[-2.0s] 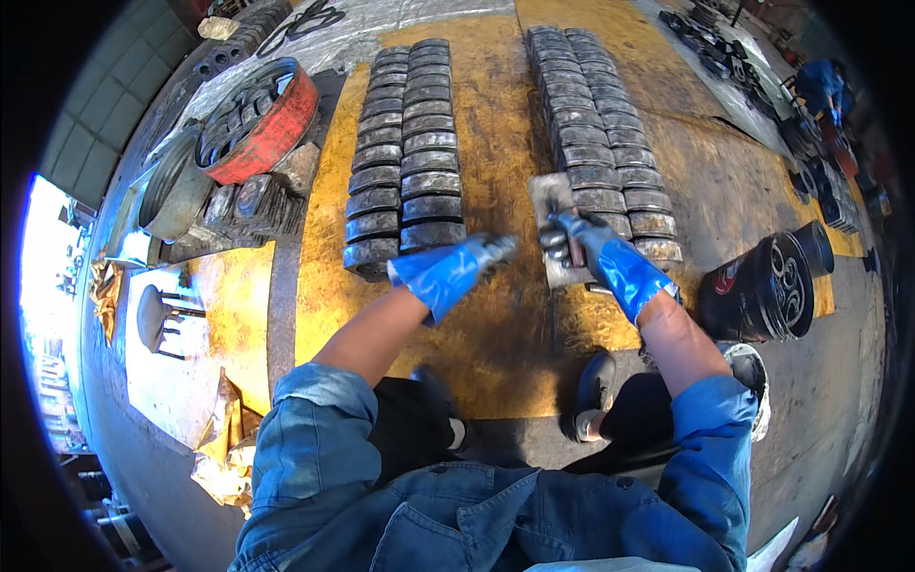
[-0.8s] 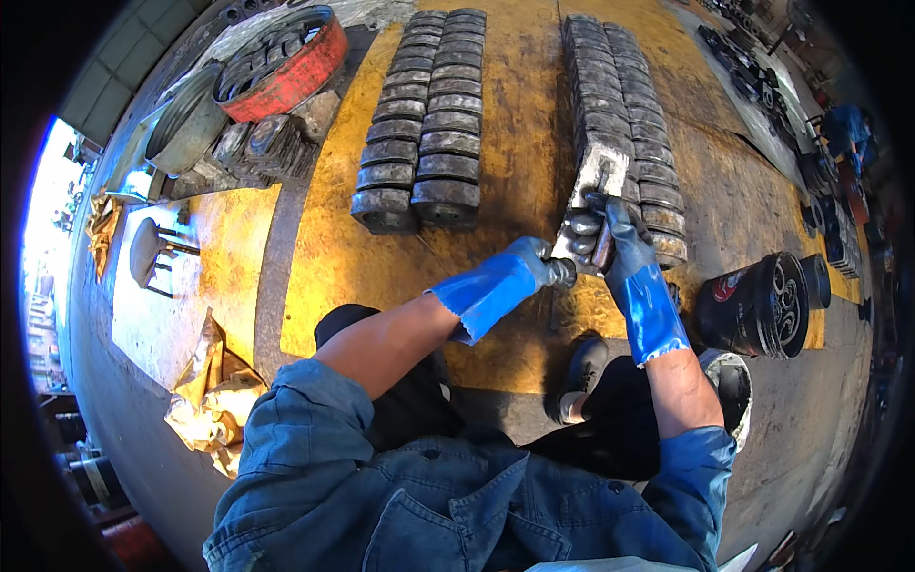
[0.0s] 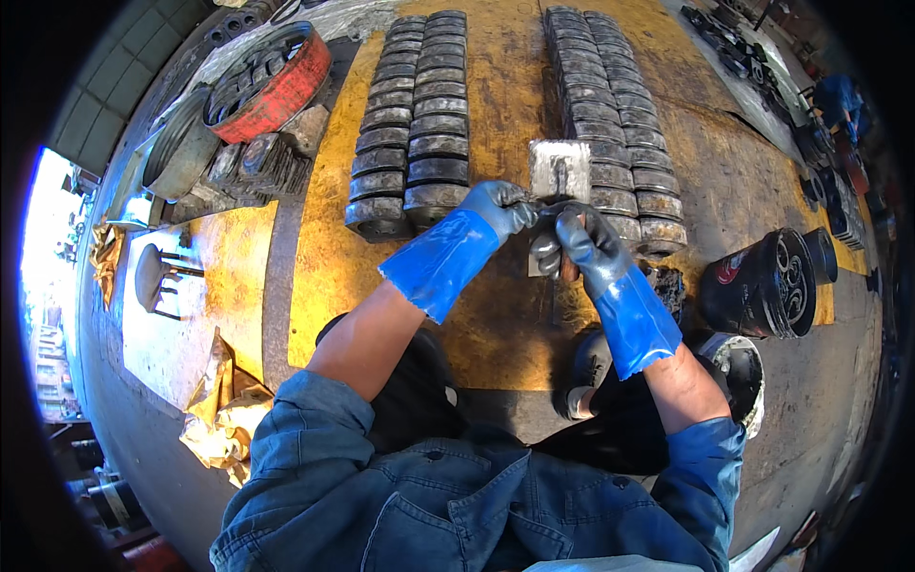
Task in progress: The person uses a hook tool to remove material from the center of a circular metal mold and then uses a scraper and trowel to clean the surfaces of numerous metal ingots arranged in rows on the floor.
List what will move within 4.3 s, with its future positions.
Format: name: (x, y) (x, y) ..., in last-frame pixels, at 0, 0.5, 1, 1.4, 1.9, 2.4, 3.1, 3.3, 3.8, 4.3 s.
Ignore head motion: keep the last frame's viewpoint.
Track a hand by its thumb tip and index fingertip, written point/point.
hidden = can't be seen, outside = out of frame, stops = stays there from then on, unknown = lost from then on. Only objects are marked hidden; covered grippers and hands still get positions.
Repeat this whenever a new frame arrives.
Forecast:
metal trowel with wooden handle: (559, 207) (549, 223) (561, 247) (570, 259) (559, 292) (515, 313) (548, 263) (584, 225) (566, 228) (558, 233)
left hand: (524, 212)/(533, 206) (505, 177)/(507, 174) (505, 190)/(513, 184) (515, 228)/(519, 223) (512, 272)/(512, 267) (517, 290)/(527, 282) (491, 176)/(503, 180) (490, 174)/(500, 169) (513, 207)/(521, 187) (538, 231)/(543, 214)
right hand: (563, 215)/(542, 216) (540, 242)/(532, 243) (565, 277)/(563, 274) (577, 288)/(580, 283) (567, 317)/(567, 308) (531, 331)/(526, 324) (552, 280)/(549, 266) (577, 229)/(577, 221) (565, 220)/(565, 214) (552, 230)/(548, 227)

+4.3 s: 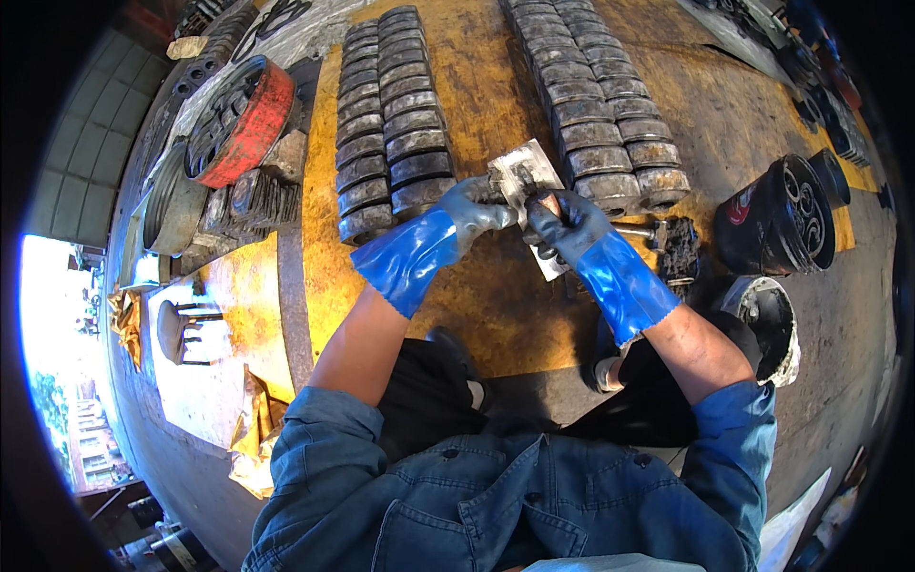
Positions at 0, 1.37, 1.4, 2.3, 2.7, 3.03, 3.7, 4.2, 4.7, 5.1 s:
metal trowel with wooden handle: (540, 207) (537, 219) (533, 219) (515, 220) (532, 204) (537, 200) (532, 235) (569, 191) (535, 219) (533, 221)
left hand: (516, 211)/(520, 191) (440, 146)/(489, 141) (431, 149)/(485, 140) (429, 149)/(502, 146) (427, 148)/(501, 143) (459, 157)/(514, 141) (502, 184)/(501, 148) (527, 247)/(517, 163) (515, 249)/(514, 203) (505, 262)/(497, 187)
right hand: (533, 206)/(530, 204) (528, 219)/(524, 214) (525, 220)/(520, 215) (509, 214)/(511, 212) (524, 195)/(525, 195) (535, 184)/(531, 190) (536, 189)/(522, 206) (571, 156)/(562, 173) (532, 209)/(531, 215) (527, 206)/(528, 215)

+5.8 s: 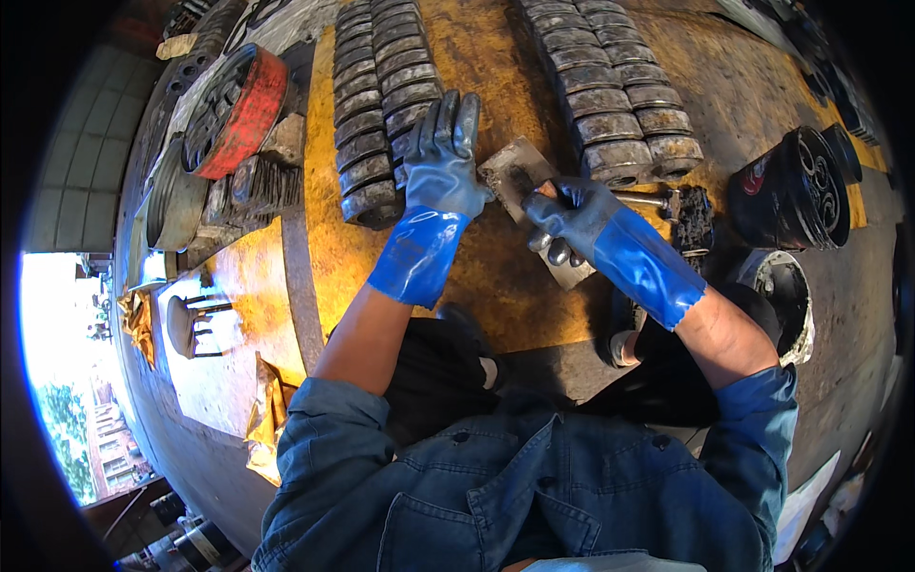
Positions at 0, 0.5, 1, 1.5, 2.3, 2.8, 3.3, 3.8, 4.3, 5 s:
metal trowel with wooden handle: (540, 212) (559, 169) (548, 181) (555, 196) (576, 176) (599, 170) (586, 183) (581, 181) (576, 214) (573, 233)
left hand: (493, 177)/(467, 97) (493, 173)/(494, 122) (503, 182)/(520, 171) (528, 215)/(530, 201) (533, 203)/(543, 193) (559, 196)/(565, 182) (532, 161)/(539, 152) (498, 139)/(512, 129) (510, 181)/(506, 176) (489, 195)/(497, 191)
right hand: (529, 194)/(535, 207) (560, 156)/(553, 170) (545, 173)/(549, 185) (548, 179)/(553, 192) (576, 157)/(570, 168) (599, 159)/(588, 160) (580, 202)/(569, 186) (576, 216)/(566, 195) (571, 233)/(563, 224) (566, 236)/(562, 232)

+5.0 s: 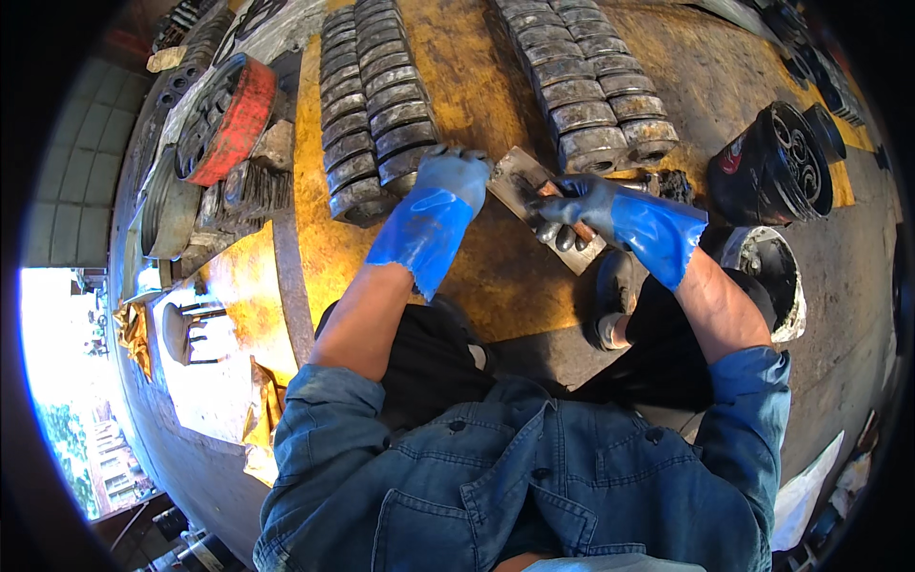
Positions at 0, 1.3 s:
metal trowel with wooden handle: (548, 209) (846, 284)
left hand: (468, 179)/(476, 177) (267, 135)/(279, 114)
right hand: (541, 210)/(538, 209) (826, 299)/(829, 296)

